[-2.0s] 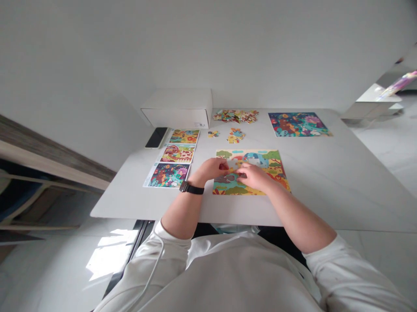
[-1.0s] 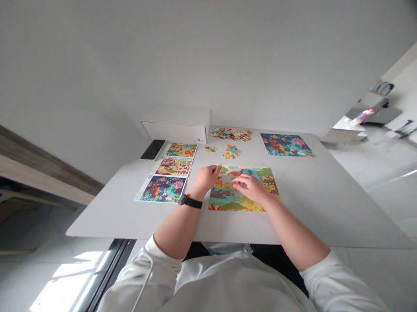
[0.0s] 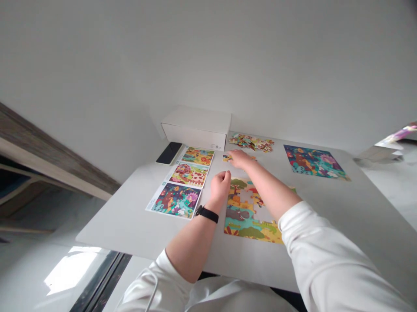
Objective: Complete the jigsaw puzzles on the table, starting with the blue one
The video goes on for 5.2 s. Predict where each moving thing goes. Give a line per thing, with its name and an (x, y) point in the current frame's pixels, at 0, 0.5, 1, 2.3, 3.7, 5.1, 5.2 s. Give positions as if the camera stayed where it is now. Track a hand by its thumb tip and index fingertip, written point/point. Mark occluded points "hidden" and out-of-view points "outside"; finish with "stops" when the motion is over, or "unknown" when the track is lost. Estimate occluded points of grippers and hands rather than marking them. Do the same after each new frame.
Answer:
yellow and dark blue puzzle piece: (227, 158) (233, 161) (267, 186) (261, 204) (257, 206) stops
left hand: (228, 172)/(224, 181) (227, 170)/(223, 180) (236, 175)/(231, 185) (254, 201)/(252, 199) (254, 211)/(256, 204) stops
right hand: (226, 164)/(225, 156) (236, 162)/(238, 163) (269, 189)/(273, 193) (263, 206)/(262, 202) (262, 209)/(260, 203) (263, 210)/(263, 206) (263, 210)/(263, 206)

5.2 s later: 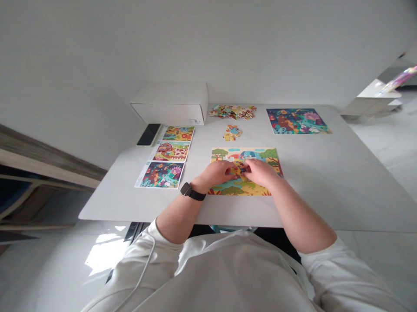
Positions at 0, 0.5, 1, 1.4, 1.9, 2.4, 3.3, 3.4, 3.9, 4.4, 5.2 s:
light blue puzzle piece: (236, 132) (236, 132) (236, 132) (236, 132) (236, 132) (236, 132) (236, 132) (236, 132) (236, 134) (247, 148) (237, 160)
left hand: (235, 177)/(238, 170) (236, 176)/(237, 172) (236, 177)/(235, 171) (236, 178)/(239, 176) (237, 177)/(240, 179) (223, 147)/(220, 164) (222, 146)/(220, 163) (224, 147)/(221, 164) (220, 147)/(220, 161) (224, 152)/(224, 155) (235, 160)/(228, 161)
right hand: (244, 173)/(244, 170) (244, 173)/(244, 169) (242, 177)/(244, 178) (243, 174)/(247, 179) (244, 171)/(250, 178) (247, 147)/(245, 144) (245, 136)/(243, 133) (244, 137)/(243, 133) (238, 137)/(241, 135) (251, 151)/(255, 151) (253, 149)/(250, 151)

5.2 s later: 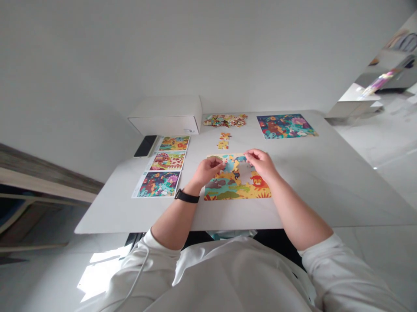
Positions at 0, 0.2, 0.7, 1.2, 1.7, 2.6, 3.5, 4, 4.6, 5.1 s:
light blue puzzle piece: (230, 166) (230, 164) (249, 152) (250, 154) (248, 155) (235, 162) (244, 163) stops
left hand: (229, 165)/(222, 167) (228, 164)/(222, 167) (220, 157)/(219, 162) (219, 155)/(219, 166) (224, 161)/(223, 162) (230, 166)/(226, 168) (229, 172)/(233, 169) (234, 177)/(238, 169) stops
right hand: (244, 155)/(243, 156) (237, 162)/(238, 162) (253, 152)/(256, 156) (253, 153)/(255, 156) (251, 155)/(253, 155) (237, 165)/(238, 161) (248, 162)/(245, 159) (247, 163)/(244, 161) (247, 165)/(244, 161) (245, 169)/(241, 164)

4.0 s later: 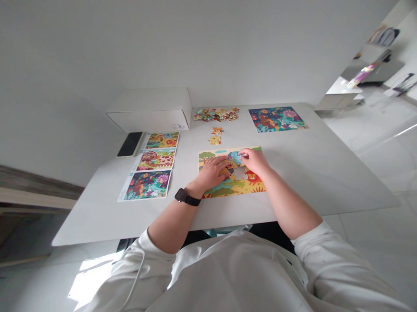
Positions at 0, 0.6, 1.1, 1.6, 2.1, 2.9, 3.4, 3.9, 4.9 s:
yellow puzzle piece: (215, 140) (215, 140) (215, 140) (215, 140) (215, 140) (215, 140) (216, 140) (234, 152) (228, 161)
left hand: (228, 173)/(231, 164) (231, 172)/(232, 164) (230, 172)/(233, 164) (232, 174)/(233, 166) (223, 163)/(228, 163) (199, 142)/(197, 160) (202, 143)/(199, 160) (214, 154)/(215, 156) (223, 161)/(219, 169)
right hand: (240, 158)/(237, 156) (241, 160)/(238, 156) (238, 164)/(235, 159) (243, 163)/(240, 159) (242, 163)/(239, 160) (224, 143)/(223, 138) (221, 142)/(221, 137) (237, 151)/(241, 148) (232, 159)/(233, 157)

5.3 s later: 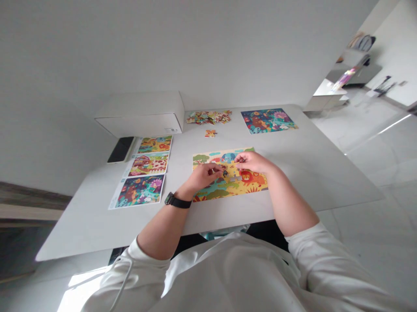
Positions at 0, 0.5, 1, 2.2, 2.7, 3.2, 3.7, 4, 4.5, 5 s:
orange and yellow puzzle piece: (210, 133) (210, 133) (210, 133) (210, 133) (210, 133) (210, 133) (210, 133) (210, 134) (213, 136) (220, 154)
left hand: (223, 173)/(223, 174) (226, 180)/(226, 176) (227, 183)/(232, 177) (229, 191)/(233, 183) (231, 199)/(234, 182) (228, 190)/(231, 178) (203, 157)/(205, 161) (200, 156)/(201, 161) stops
right hand: (233, 168)/(235, 164) (233, 172)/(237, 168) (236, 172)/(237, 170) (238, 174)/(237, 169) (238, 174)/(237, 169) (235, 159)/(236, 160) (221, 137)/(218, 134) (211, 138)/(213, 134) (216, 138)/(221, 135) (220, 159)/(223, 154)

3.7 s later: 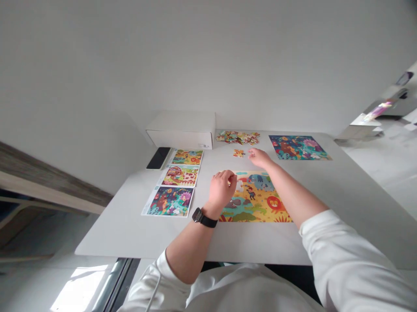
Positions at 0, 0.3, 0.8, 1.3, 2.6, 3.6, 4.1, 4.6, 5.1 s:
orange and yellow puzzle piece: (239, 153) (238, 153) (244, 157) (252, 177) (244, 182) (239, 182) (235, 184) stops
left hand: (235, 177)/(235, 181) (231, 175)/(231, 181) (229, 174)/(229, 179) (232, 174)/(230, 179) (230, 168)/(235, 176) (235, 180)/(230, 178) (224, 178)/(224, 176) (228, 182)/(228, 179) (227, 183)/(228, 179)
right hand: (249, 158)/(246, 154) (238, 156)/(240, 153) (246, 159)/(250, 156) (251, 181)/(252, 176) (248, 185)/(248, 183) (246, 189)/(241, 182) (243, 190)/(238, 186) stops

